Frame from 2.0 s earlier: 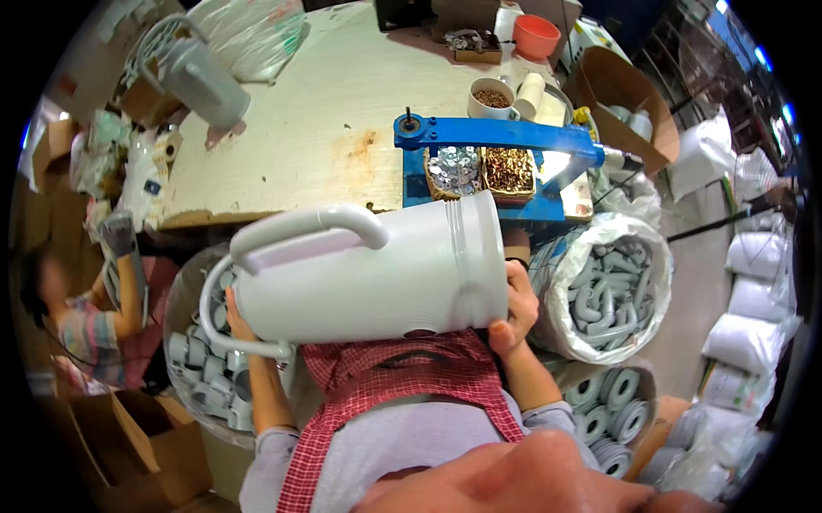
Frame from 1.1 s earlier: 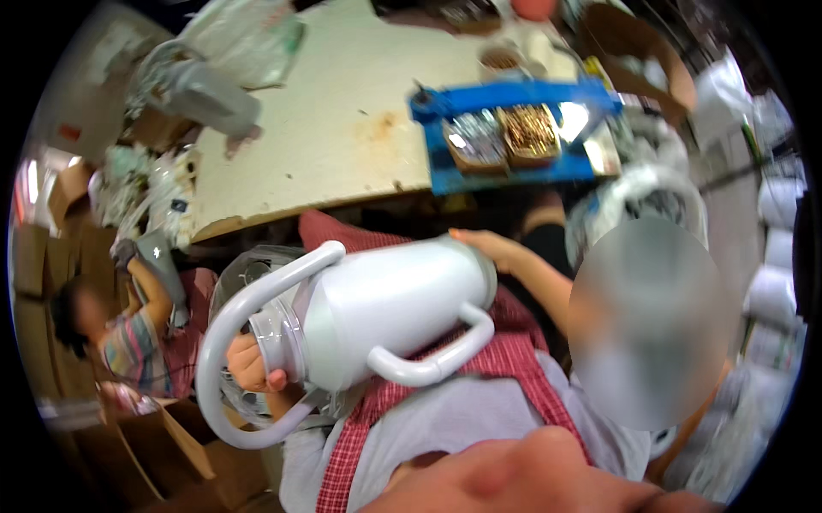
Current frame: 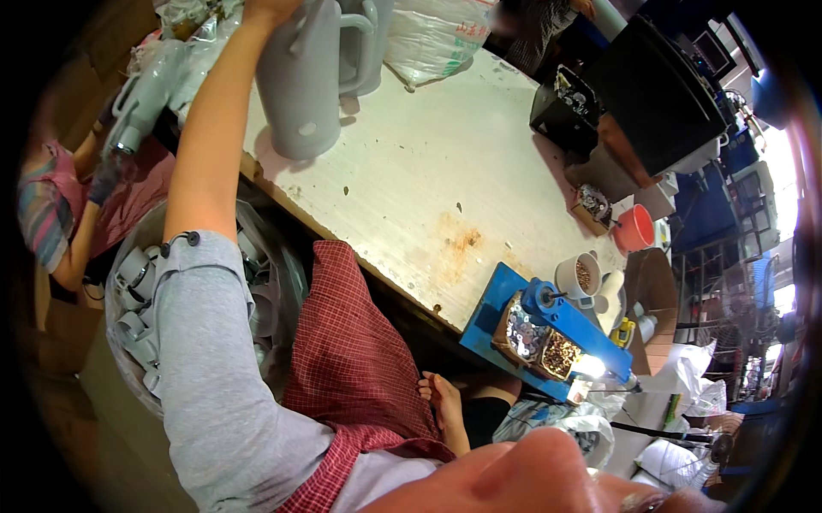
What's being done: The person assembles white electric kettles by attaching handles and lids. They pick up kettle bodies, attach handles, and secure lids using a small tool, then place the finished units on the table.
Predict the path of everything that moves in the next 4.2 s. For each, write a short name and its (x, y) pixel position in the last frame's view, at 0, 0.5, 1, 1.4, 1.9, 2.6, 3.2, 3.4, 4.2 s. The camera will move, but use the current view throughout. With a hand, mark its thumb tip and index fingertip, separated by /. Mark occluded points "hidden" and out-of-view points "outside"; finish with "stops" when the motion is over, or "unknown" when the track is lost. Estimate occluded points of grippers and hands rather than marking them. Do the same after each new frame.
left hand: outside (328, 300)/(310, 266) (337, 332)/(314, 297) (334, 333)/(310, 298) (331, 333)/(308, 298) (285, 261)/(296, 243) unknown
right hand: (438, 375)/(426, 373) (490, 406)/(503, 394) (474, 415)/(497, 407) (477, 414)/(499, 406) (476, 413)/(498, 405) (478, 414)/(498, 406) (478, 414)/(498, 406) (478, 414)/(498, 407) (467, 404)/(480, 398)

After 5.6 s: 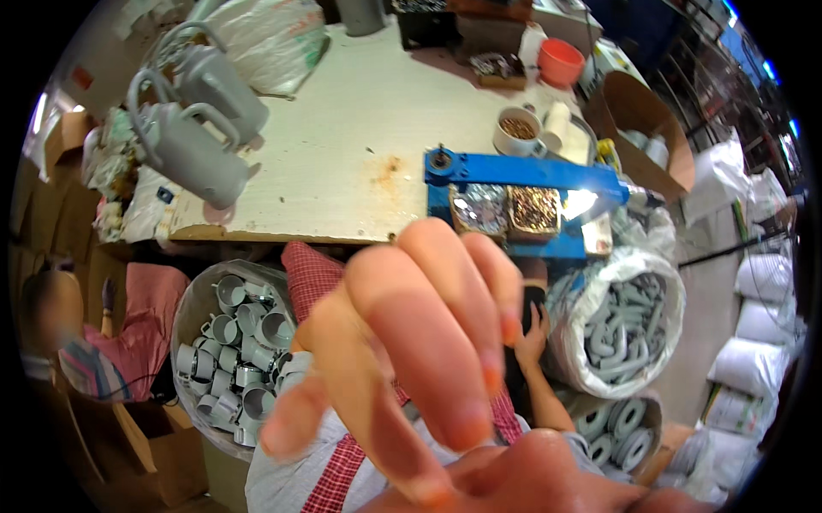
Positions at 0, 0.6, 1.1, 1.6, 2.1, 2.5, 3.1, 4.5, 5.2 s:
small brass rivet: hidden hidden hidden hidden hidden (535, 217) (419, 142) (431, 145) (431, 145)
left hand: (314, 470)/(425, 463) (278, 290)/(288, 295) (264, 279)/(286, 262) (265, 265)/(303, 237) (266, 261)/(306, 233) (270, 269)/(307, 241) (268, 270)/(299, 243) unknown
right hand: (517, 320)/(534, 302) (535, 216)/(538, 200) (527, 212)/(525, 202) (540, 203)/(537, 196) (546, 200)/(545, 189) (546, 208)/(544, 201) (424, 139)/(441, 142) (473, 217)/(470, 204) (470, 209)/(463, 204)

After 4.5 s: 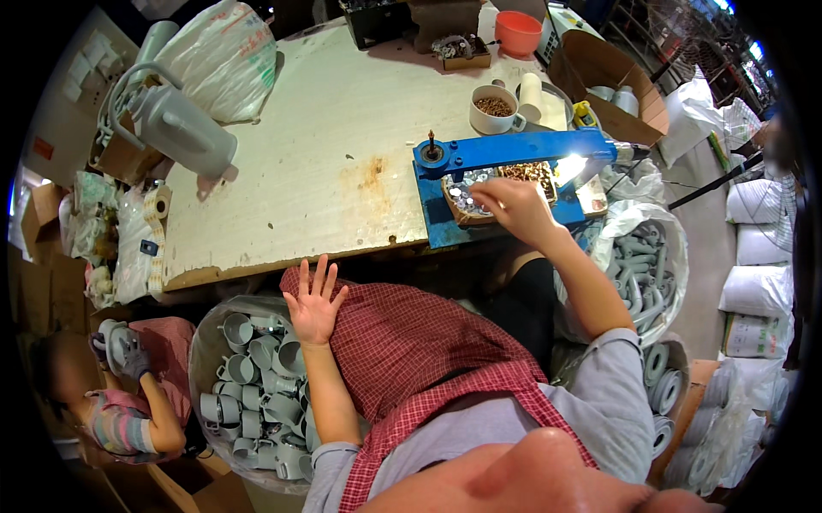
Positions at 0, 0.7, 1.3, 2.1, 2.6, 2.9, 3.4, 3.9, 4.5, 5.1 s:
small silver washer: hidden hidden (491, 186) (417, 126) (419, 130) (426, 131) (440, 131) stops
right hand: (481, 200)/(475, 188) (473, 193)/(465, 189) (496, 195)/(488, 188) (447, 138)/(433, 127) (454, 147)/(430, 130) (458, 150)/(426, 131) (469, 169)/(451, 155) (495, 106)/(517, 97) (493, 117)/(508, 118) (500, 118)/(511, 122)

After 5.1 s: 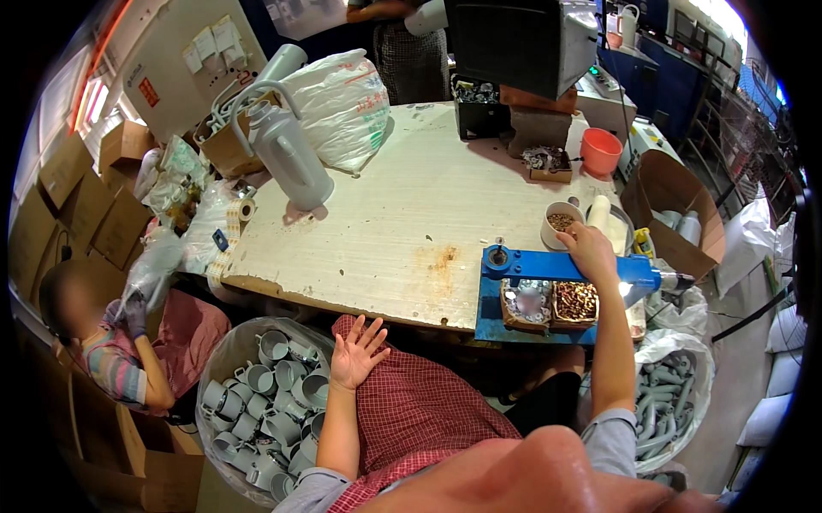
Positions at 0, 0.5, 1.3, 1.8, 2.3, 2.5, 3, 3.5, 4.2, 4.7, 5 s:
full white woven sack: (339, 110) (339, 110) (339, 110) (339, 110) (339, 110) (339, 110) (324, 91) (339, 105) (348, 116) (329, 102) (328, 107)
left hand: (337, 333)/(363, 316) (338, 333)/(365, 317) (342, 331)/(369, 315) (328, 336)/(354, 320) (326, 228)/(342, 225) (318, 129)/(326, 129) (298, 71)/(279, 73) (296, 99)/(302, 100) (285, 108)/(295, 107) (310, 131)/(302, 126) (346, 250)/(347, 244)
right hand: (562, 234)/(571, 239) (565, 236)/(574, 240) (570, 239)/(579, 244) (551, 234)/(560, 238) (561, 239)/(570, 246) (571, 259)/(578, 271) (442, 122)/(446, 127) (362, 62)/(367, 68) (386, 62)/(383, 67) (334, 87)/(329, 73) (384, 111)/(379, 103)

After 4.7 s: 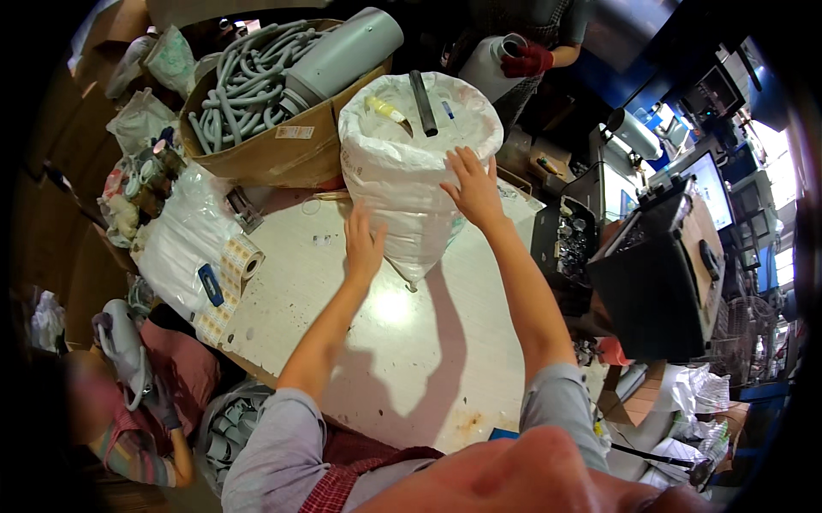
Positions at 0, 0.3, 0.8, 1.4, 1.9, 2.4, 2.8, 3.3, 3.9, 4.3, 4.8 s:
grey-white kettle body without side handle: (342, 58) (342, 58) (342, 58) (348, 62) (278, 112) (264, 363) (286, 381) (285, 386) (412, 500) outside outside
curved grey carry handle: hidden hidden hidden hidden hidden hidden (244, 134) (202, 30) (537, 225) outside outside
left hand: (382, 228)/(371, 209) (396, 402)/(395, 391) (347, 295)/(339, 277) (303, 87)/(305, 97) (195, 185)/(206, 179) (277, 394)/(271, 388) (301, 410)/(290, 397) (322, 426)/(298, 392) (397, 480)/(377, 466) outside outside
right hand: (446, 186)/(451, 156) (521, 376)/(520, 356) (520, 466)/(515, 456) (482, 410)/(483, 396) outside (256, 129)/(258, 127) (234, 103)/(234, 105) (245, 81)/(245, 88) (563, 303)/(561, 309) (629, 512)/(622, 510) outside

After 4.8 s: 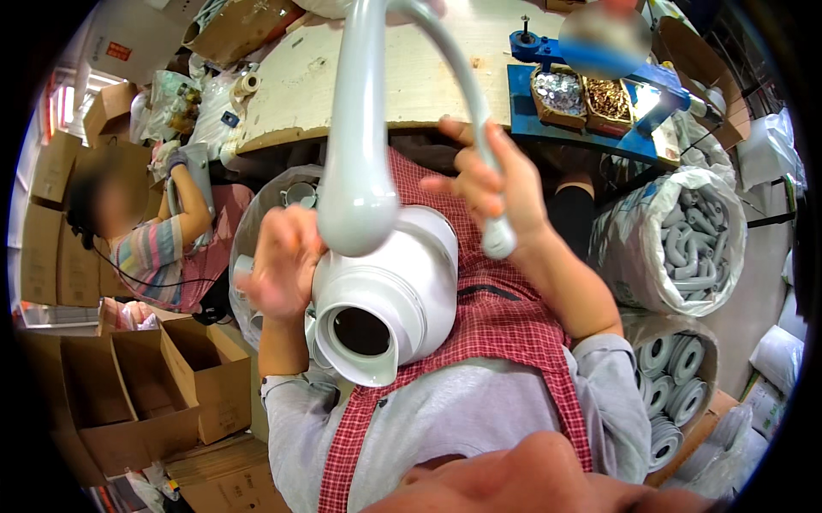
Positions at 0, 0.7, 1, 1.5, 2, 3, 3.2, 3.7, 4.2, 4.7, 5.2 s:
grey-white kettle body without side handle: (389, 289) (384, 172) (352, 267) (464, 263) (400, 257) (491, 117) (440, 112) (400, 118) (382, 92) (409, 68) (565, 54)
curved grey carry handle: (405, 6) (339, 131) (320, 155) (347, 144) (449, 349) (306, 174) (267, 191) (268, 199) (277, 216) (274, 178) (406, 61)
left hand: (226, 293)/(299, 222) (299, 239)/(305, 206) (301, 260)/(310, 232) (352, 255)/(352, 244) (361, 295)/(352, 283) (336, 158)/(342, 139) (283, 165)/(294, 149) (280, 168)/(291, 152) (280, 188)/(289, 173) (283, 146)/(293, 131) (461, 50)/(456, 35)
right hand: (498, 114)/(446, 123) (403, 155)/(380, 168) (410, 175)/(395, 167) (471, 162)/(449, 156) (462, 139)/(430, 157) (595, 154)/(593, 149) (598, 120)/(600, 111) (609, 105)/(610, 101) (587, 44)/(581, 37) (568, 106)/(568, 73) (671, 115)/(666, 108)

